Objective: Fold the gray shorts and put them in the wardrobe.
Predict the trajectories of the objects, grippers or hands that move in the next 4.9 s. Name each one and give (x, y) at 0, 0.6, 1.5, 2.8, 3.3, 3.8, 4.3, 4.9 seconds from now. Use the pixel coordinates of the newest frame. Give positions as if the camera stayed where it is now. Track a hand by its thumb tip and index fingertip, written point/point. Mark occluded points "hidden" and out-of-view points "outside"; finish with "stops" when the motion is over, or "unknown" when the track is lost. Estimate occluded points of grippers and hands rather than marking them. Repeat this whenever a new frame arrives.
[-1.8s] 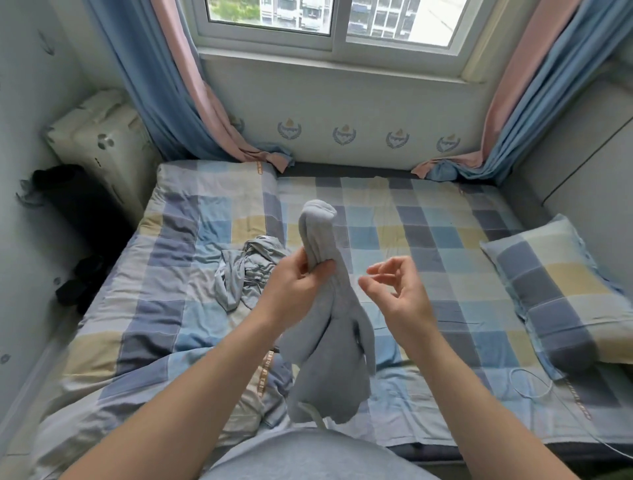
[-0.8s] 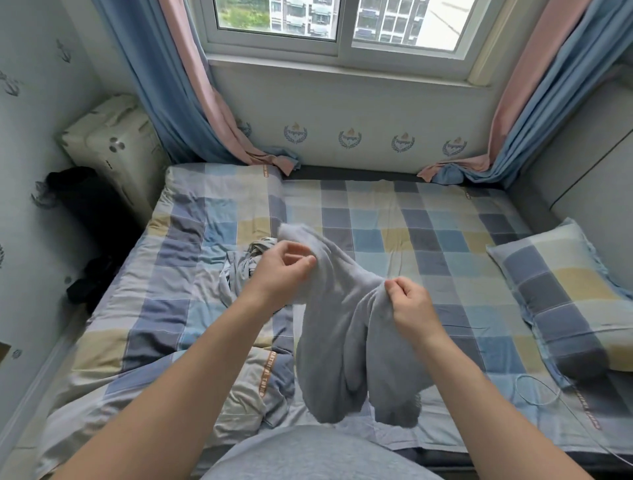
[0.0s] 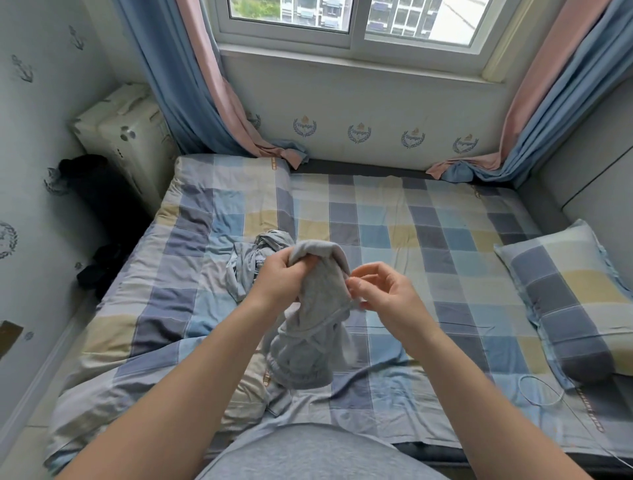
heather gray shorts: (312, 312) (315, 292) (326, 335) (323, 307) (322, 321) (323, 307) (325, 285) (322, 317)
left hand: (313, 255)/(319, 257) (300, 235)/(310, 243) (337, 251)/(348, 284) (236, 283)/(244, 283) (224, 281)/(243, 280) (238, 262)/(249, 250) (233, 246)/(232, 262) (285, 252)/(300, 254)
right hand: (348, 282)/(350, 278) (349, 290)/(344, 296) (366, 271)/(359, 270) (419, 287)/(403, 282) (431, 294)/(418, 297) (418, 270)/(411, 248) (424, 254)/(427, 262) (365, 262)/(351, 255)

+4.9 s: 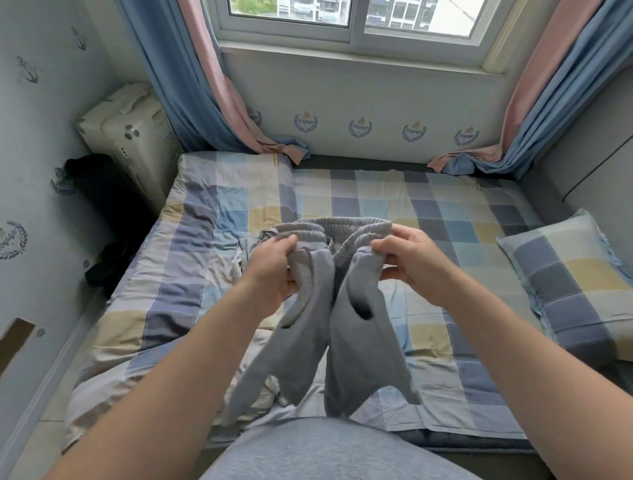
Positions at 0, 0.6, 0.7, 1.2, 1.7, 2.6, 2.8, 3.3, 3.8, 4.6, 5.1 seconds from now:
heather gray shorts: (331, 302) (346, 285) (355, 290) (422, 324) (483, 247) (395, 380) (398, 372) (394, 356) (388, 362) (403, 406) outside
left hand: (295, 240)/(309, 242) (335, 269)/(338, 251) (338, 271)/(345, 254) (368, 291)/(366, 277) (415, 252)/(421, 237) (365, 463)/(366, 463) (365, 433)/(367, 432) (364, 353)/(349, 343) (361, 372)/(342, 373) (358, 396)/(349, 398) (508, 411)/(502, 402)
right hand: (372, 248)/(359, 241) (382, 252)/(397, 224) (397, 263)/(393, 240) (419, 291)/(416, 283) (473, 256)/(474, 237) (415, 474)/(420, 470) (414, 442)/(416, 440) (405, 356)/(410, 353) (398, 373)/(410, 374) (427, 425)/(428, 429) outside

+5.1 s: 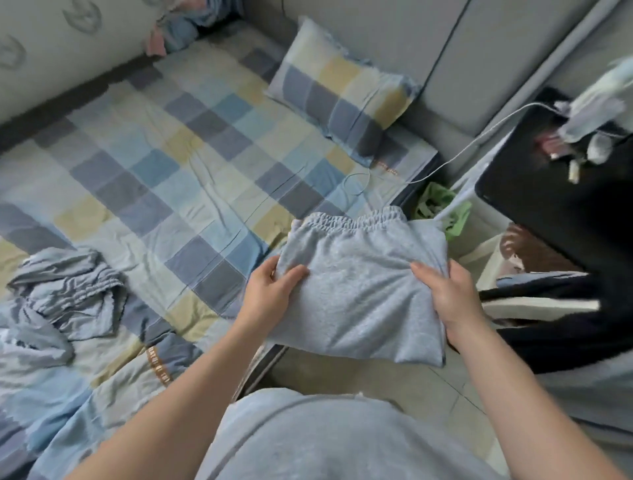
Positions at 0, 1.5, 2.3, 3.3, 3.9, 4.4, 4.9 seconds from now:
heather gray shorts: (361, 289) outside outside outside outside stops
left hand: (306, 263)/(301, 258) outside outside outside outside outside outside
right hand: (410, 263)/(415, 257) outside outside outside outside outside outside

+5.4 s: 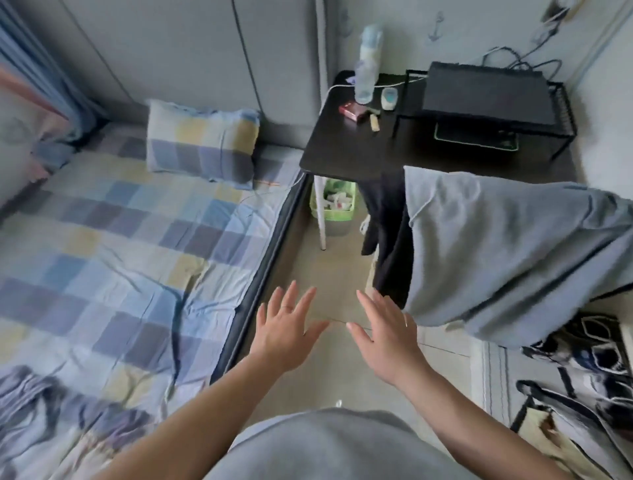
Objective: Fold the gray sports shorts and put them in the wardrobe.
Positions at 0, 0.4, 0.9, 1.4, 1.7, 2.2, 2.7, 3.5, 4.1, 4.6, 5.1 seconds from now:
gray sports shorts with white drawstring: (30, 411) (30, 411) (30, 411) (30, 411) (30, 411) (30, 411) (28, 408) outside (17, 379) outside outside
left hand: (325, 317)/(312, 284) (104, 370)/(91, 343) outside outside outside outside outside outside outside outside unknown
right hand: (350, 318)/(358, 287) (130, 360)/(138, 322) outside outside outside outside outside outside outside outside outside

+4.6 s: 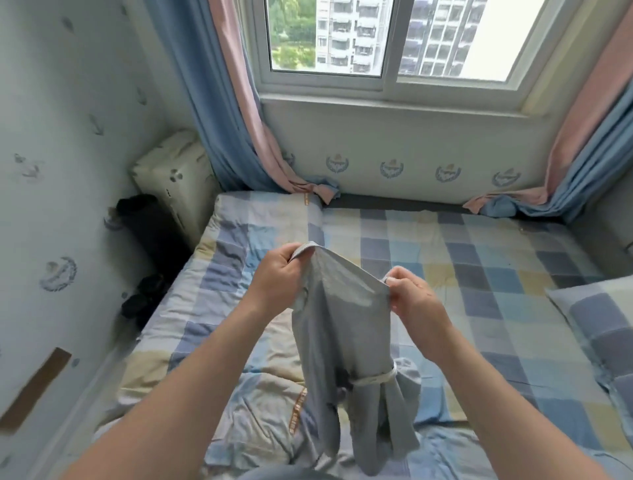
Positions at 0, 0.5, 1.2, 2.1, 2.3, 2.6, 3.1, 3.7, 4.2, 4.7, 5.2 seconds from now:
gray sports shorts with white drawstring: (351, 356) (200, 324) (178, 342) (203, 345) (151, 385) (169, 362) (214, 357) (204, 350) (176, 378) (214, 368) (225, 384)
left hand: (310, 245)/(304, 272) (197, 198)/(164, 233) (154, 259)/(162, 250) (196, 315)/(201, 327) (164, 285)/(173, 300) (153, 280)/(168, 294) (167, 298)/(165, 275) (177, 311)/(181, 315) (158, 322)/(168, 326) (112, 346)/(129, 340) (81, 383)/(90, 383)
right hand: (385, 280)/(389, 292) (223, 292)/(212, 290) (198, 280)/(207, 302) (213, 254)/(221, 226) (187, 303)/(191, 288) (144, 367)/(164, 332) (242, 307)/(230, 312) (192, 291)/(198, 276) (201, 338)/(184, 330) (281, 318)/(261, 314) (335, 348)/(328, 345)

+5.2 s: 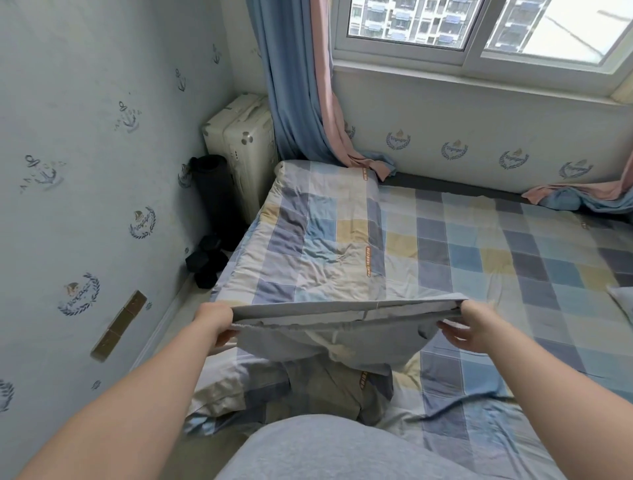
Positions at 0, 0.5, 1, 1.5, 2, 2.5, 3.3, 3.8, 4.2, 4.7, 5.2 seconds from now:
gray sports shorts with white drawstring: (341, 335) (340, 339) (342, 323) (338, 291) (338, 287) (355, 276) (342, 298) (346, 254) (325, 348) (329, 376) (331, 357)
left hand: (221, 317)/(229, 319) (232, 313)/(234, 307) (255, 294)/(257, 289) (242, 243)/(242, 253) (315, 212)/(324, 214) (366, 233)/(352, 215) (316, 232)/(314, 220) (304, 249)/(311, 238) (288, 396)/(294, 388) (288, 427)/(292, 431) (311, 325)/(303, 320)
right hand: (457, 312)/(448, 308) (459, 306)/(446, 294) (433, 280)/(429, 267) (454, 236)/(452, 248) (391, 211)/(392, 214) (389, 217)/(357, 215) (372, 255)/(371, 232) (367, 265)/(369, 248) (347, 406)/(351, 396) (343, 447)/(346, 437) (351, 327)/(358, 330)

